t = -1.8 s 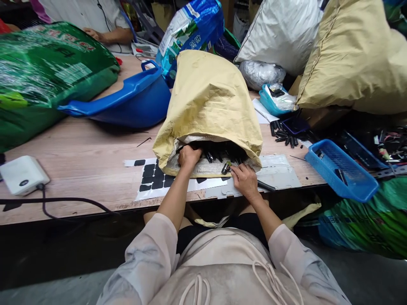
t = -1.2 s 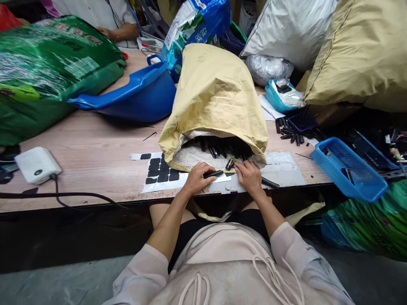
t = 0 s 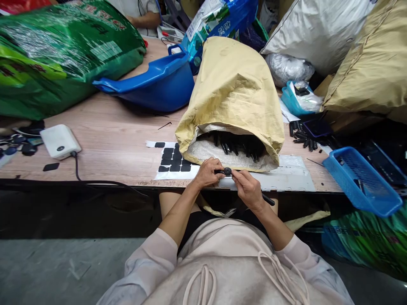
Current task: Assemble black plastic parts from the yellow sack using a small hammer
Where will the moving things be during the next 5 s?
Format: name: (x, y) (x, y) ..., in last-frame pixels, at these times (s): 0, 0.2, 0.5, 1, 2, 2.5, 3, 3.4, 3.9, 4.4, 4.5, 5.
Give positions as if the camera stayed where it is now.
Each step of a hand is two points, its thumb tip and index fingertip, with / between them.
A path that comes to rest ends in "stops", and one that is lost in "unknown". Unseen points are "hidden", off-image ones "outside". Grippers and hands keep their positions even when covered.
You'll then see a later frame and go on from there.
small hammer: (229, 172) (230, 171) (232, 172) (241, 165) (240, 164) (240, 164) (240, 165) (240, 165) (241, 164) (232, 166) (229, 168) (234, 168)
left hand: (224, 175)/(225, 174) (224, 175)/(226, 174) (224, 175)/(227, 172) (224, 173)/(227, 171) (230, 194)/(229, 192) unknown
right hand: (234, 177)/(228, 170) (236, 177)/(230, 169) (240, 177)/(233, 170) (247, 168)/(243, 164) (245, 167)/(244, 163) (245, 168)/(244, 163) (245, 168)/(244, 164) (245, 167)/(243, 163) (247, 167)/(244, 162) (236, 172)/(231, 165) (234, 174)/(229, 166) (240, 173)/(235, 167)

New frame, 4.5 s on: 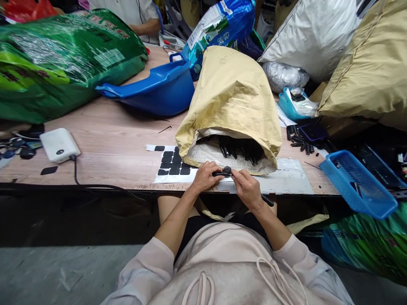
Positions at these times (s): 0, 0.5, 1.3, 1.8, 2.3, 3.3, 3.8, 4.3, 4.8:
small hammer: (228, 171) (233, 171) (240, 169) (239, 169) (240, 168) (239, 169) (242, 168) (231, 169) (233, 172)
black plastic part: hidden hidden hidden hidden hidden (219, 151) (223, 174) stops
left hand: (222, 176)/(223, 173) (222, 176)/(222, 173) (220, 177)/(220, 174) (228, 210)/(229, 207) (239, 203)/(238, 200) (217, 154)/(217, 153) (224, 177)/(224, 173) stops
right hand: (234, 177)/(228, 169) (239, 176)/(234, 170) (246, 171)/(243, 167) (245, 172)/(243, 168) (246, 172)/(243, 168) (245, 172)/(243, 168) (248, 171)/(244, 166) (235, 177)/(229, 169) (239, 178)/(233, 171)

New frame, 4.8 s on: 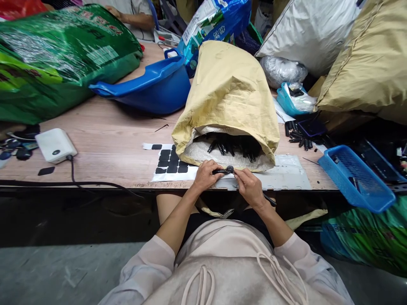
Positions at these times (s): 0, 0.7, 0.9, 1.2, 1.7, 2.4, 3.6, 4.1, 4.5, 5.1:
small hammer: (231, 169) (238, 162) (238, 163) (238, 163) (238, 162) (239, 162) (230, 169) (235, 168) (237, 166) (236, 163)
black plastic part: (220, 171) (222, 170) (230, 184) (225, 205) hidden hidden hidden hidden hidden hidden
black plastic part: hidden hidden hidden hidden hidden (209, 145) (220, 173) (223, 172) stops
left hand: (222, 173)/(224, 170) (223, 172)/(224, 171) (229, 186)/(231, 185) (230, 207)/(228, 206) unknown
right hand: (237, 175)/(231, 169) (244, 166)/(241, 162) (244, 166)/(241, 162) (243, 166)/(241, 163) (244, 167)/(242, 163) (244, 167)/(242, 162) (236, 174)/(230, 166) (238, 174)/(233, 167) (242, 171)/(237, 165) (243, 166)/(240, 163)

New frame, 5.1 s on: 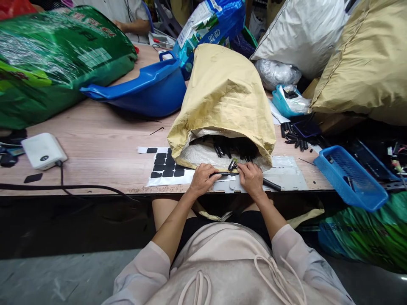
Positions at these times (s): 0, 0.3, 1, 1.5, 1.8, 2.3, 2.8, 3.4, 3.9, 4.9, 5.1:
black plastic part: hidden hidden hidden hidden hidden hidden hidden (212, 153) (210, 153) (220, 175) (218, 175)
right hand: (239, 168)/(237, 165) (239, 168)/(237, 165) (239, 169)/(237, 165) (239, 170)/(237, 165) (239, 169)/(237, 165) (239, 169)/(237, 166) (238, 170)/(236, 166) (238, 170)/(237, 166) (238, 169)/(236, 165) (238, 179)/(234, 172) (235, 182)/(228, 172)

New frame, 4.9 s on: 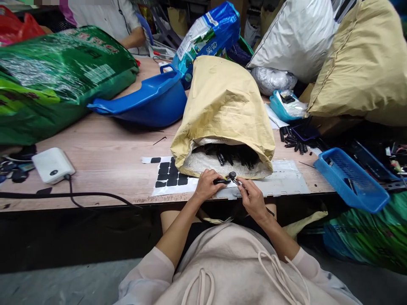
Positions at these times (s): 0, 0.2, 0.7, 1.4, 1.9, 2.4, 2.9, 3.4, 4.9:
black plastic part: (222, 181) (220, 181) (220, 181) (221, 182) (231, 219) hidden hidden hidden hidden
left hand: (225, 185)/(222, 180) (225, 183)/(222, 181) (225, 184)/(223, 181) (222, 184)/(221, 182) (230, 222)/(231, 220) (227, 201)/(223, 207) (231, 214)/(229, 213) (210, 154)/(209, 151) (224, 184)/(221, 180)
right hand: (241, 186)/(236, 178) (238, 188)/(230, 179) (241, 189)/(233, 180) (247, 178)/(243, 173) (246, 179)/(243, 172) (247, 178)/(243, 173) (246, 178)/(244, 173) (246, 178)/(244, 172) (238, 185)/(230, 177)

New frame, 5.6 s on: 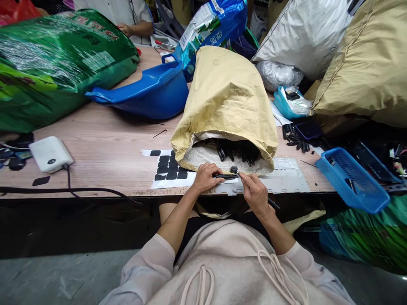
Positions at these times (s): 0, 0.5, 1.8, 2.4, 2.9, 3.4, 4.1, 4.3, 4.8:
small hammer: (235, 170) (239, 166) (238, 166) (238, 166) (238, 166) (239, 166) (228, 171) (226, 174) (233, 172)
black plastic part: hidden hidden hidden hidden (214, 163) (221, 176) (220, 176) (217, 176) (221, 175)
right hand: (245, 180)/(238, 172) (248, 172)/(245, 167) (247, 172)/(245, 168) (247, 173)/(245, 167) (248, 172)/(245, 167) (249, 172)/(245, 167) (239, 180)/(231, 173) (239, 182)/(230, 175) (244, 180)/(236, 174)

